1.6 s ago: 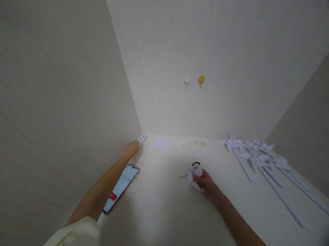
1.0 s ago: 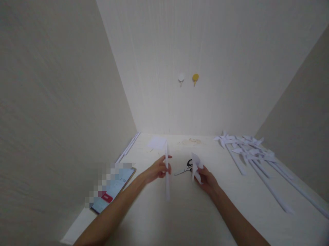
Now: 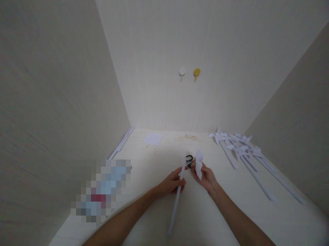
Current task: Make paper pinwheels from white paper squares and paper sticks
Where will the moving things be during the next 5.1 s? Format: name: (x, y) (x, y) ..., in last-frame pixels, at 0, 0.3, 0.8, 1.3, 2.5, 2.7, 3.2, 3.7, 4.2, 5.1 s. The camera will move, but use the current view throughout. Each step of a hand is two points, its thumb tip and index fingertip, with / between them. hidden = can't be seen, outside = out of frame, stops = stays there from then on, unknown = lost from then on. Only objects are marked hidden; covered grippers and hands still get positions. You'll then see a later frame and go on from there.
white paper pinwheel head: (199, 165) (197, 164) (196, 163) (195, 163) (194, 164) (194, 164) (193, 163) (194, 162) (194, 162) (188, 159)
left hand: (186, 182)/(187, 169) (186, 184)/(190, 173) (187, 185)/(190, 176) (188, 186)/(191, 177) (188, 187)/(191, 177) (188, 187)/(191, 176) (187, 185)/(191, 175) (187, 186)/(191, 176) (187, 185)/(191, 177) (187, 180)/(188, 175)
right hand: (198, 167)/(198, 160) (196, 167)/(197, 161) (195, 167)/(196, 160) (194, 166)/(192, 160) (194, 166)/(191, 160) (194, 167)/(192, 160) (195, 163)/(191, 159) (194, 163)/(191, 160) (194, 164)/(194, 159) (196, 162)/(191, 158)

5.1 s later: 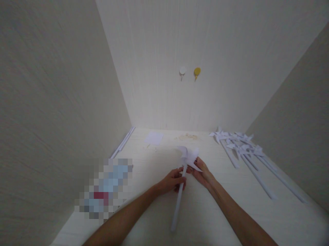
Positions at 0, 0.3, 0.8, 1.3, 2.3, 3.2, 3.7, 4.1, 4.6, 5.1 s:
white paper stick: (180, 192) (180, 183) (177, 174) (176, 173) (180, 172) (235, 175) stops
white paper pinwheel head: (189, 158) (181, 151) (168, 145) (165, 144) (164, 148) (224, 143) (224, 146) (224, 147) stops
left hand: (187, 179)/(189, 174) (184, 171)/(185, 168) (176, 161)/(176, 160) (175, 160)/(175, 162) (179, 165)/(175, 167) (173, 164)/(173, 167) stops
right hand: (196, 161)/(192, 157) (195, 173)/(187, 161) (182, 179)/(185, 172) (178, 186)/(183, 180) (177, 175)/(183, 174) (231, 169)/(234, 174) (234, 171)/(237, 174) (236, 172)/(238, 175) (238, 170)/(240, 173) (234, 171)/(235, 173)

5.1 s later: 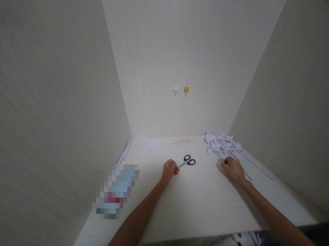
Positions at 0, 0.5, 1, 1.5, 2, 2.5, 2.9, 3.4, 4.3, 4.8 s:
white paper square: (153, 144) (153, 144) (153, 144) (153, 144) (155, 143) (154, 144) (154, 144) (155, 144) (154, 144) (183, 162)
left hand: (176, 163)/(176, 165) (176, 164)/(176, 166) (179, 165)/(177, 167) (164, 152)/(165, 151) (159, 148)/(157, 149) (158, 148)/(156, 150) (158, 148)/(156, 150) (158, 148)/(156, 150) (158, 143)/(157, 145) (175, 149)/(176, 155)
right hand: (224, 163)/(225, 164) (202, 167)/(202, 169) (198, 168)/(198, 171) (197, 169)/(198, 172) (197, 169)/(197, 172) (197, 169)/(197, 172) (197, 169)/(198, 172) stops

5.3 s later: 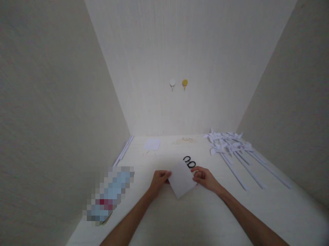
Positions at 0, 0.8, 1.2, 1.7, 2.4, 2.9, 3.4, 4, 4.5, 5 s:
white paper square: (181, 179) (187, 193) (187, 193) (187, 191) (184, 182) (187, 175) (192, 177) (187, 176) stops
left hand: (172, 172)/(173, 178) (177, 182)/(174, 188) (178, 182)/(175, 188) (177, 180)/(175, 186) (174, 174)/(173, 177) (179, 183)/(177, 188) (182, 194)/(186, 186) (180, 191)/(183, 182) (180, 190)/(185, 181) (180, 191)/(186, 184)
right hand: (192, 178)/(191, 173) (193, 172)/(194, 174) (191, 175)/(194, 178) (190, 178)/(196, 178) (190, 177)/(191, 171) (197, 168)/(199, 164) (199, 166)/(198, 165) (194, 174)/(188, 165) (200, 182)/(185, 171) (201, 184)/(185, 174)

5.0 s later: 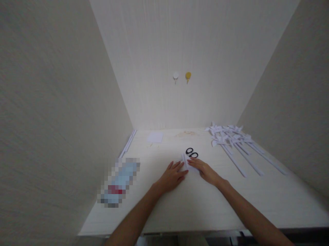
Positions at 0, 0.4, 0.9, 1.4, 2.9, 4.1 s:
left hand: (184, 178)/(188, 172) (188, 185)/(189, 172) (187, 185)/(187, 171) (186, 185)/(187, 170) stops
right hand: (203, 172)/(188, 163) (203, 173)/(187, 167) (197, 173)/(186, 167) (197, 176)/(187, 168) (198, 176)/(186, 171) (188, 168)/(187, 154)

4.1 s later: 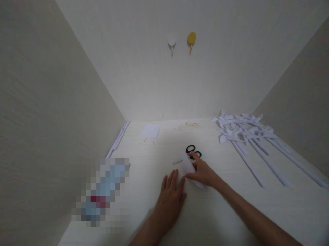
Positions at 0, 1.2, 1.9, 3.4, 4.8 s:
white paper square: (191, 171) (193, 160) (193, 161) (192, 160) (192, 169)
left hand: (181, 193)/(185, 177) (184, 164)/(185, 168) (184, 164)/(185, 168) (183, 163)/(184, 170) (184, 166)/(184, 175)
right hand: (187, 175)/(186, 156) (187, 162)/(191, 155) (186, 163)/(190, 156) (185, 163)/(190, 156) (197, 155)/(200, 152)

